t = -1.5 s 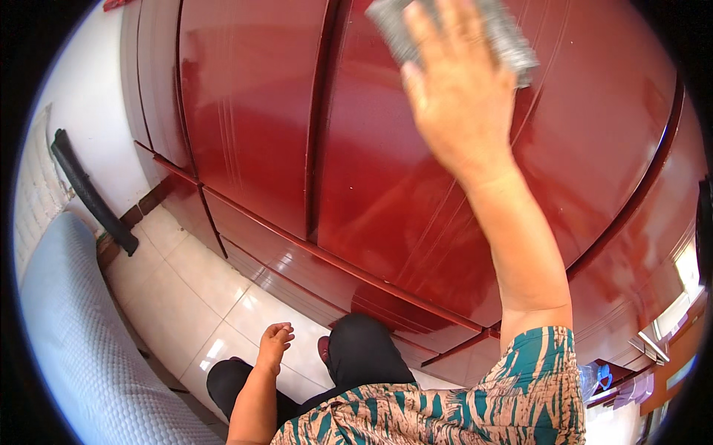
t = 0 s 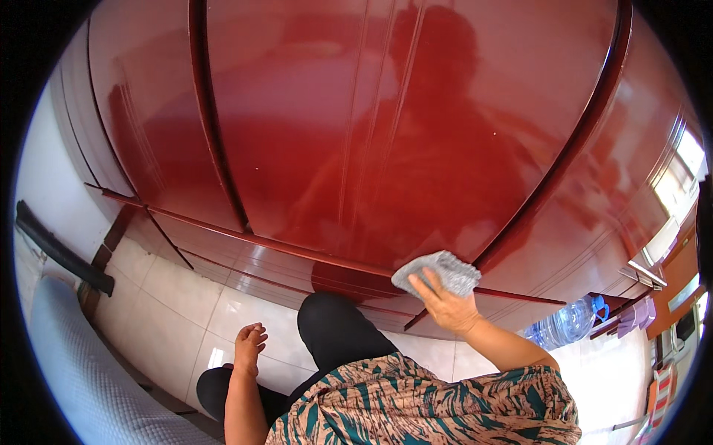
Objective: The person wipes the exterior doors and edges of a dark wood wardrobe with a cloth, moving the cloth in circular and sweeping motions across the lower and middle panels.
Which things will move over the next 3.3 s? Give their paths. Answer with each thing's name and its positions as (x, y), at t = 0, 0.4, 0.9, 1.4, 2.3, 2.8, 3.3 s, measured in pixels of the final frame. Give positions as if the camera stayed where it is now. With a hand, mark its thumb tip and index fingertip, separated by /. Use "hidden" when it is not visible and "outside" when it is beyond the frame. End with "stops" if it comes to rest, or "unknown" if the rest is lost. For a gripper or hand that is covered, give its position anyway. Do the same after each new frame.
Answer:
gray folded cleaning cloth: (437, 274) (455, 193) (399, 114) (457, 263) (274, 201) (249, 291) (256, 303)
left hand: (259, 326)/(262, 325) (262, 328)/(264, 325) (268, 327)/(268, 323) (272, 330)/(273, 326) (273, 321)/(271, 317) (227, 308)/(250, 292) (243, 305)/(249, 298)
right hand: (432, 296)/(417, 277) (429, 231)/(425, 191) (397, 168)/(358, 123) (448, 287)/(429, 269) (289, 233)/(261, 219) (262, 275)/(252, 268) (271, 288)/(266, 280)

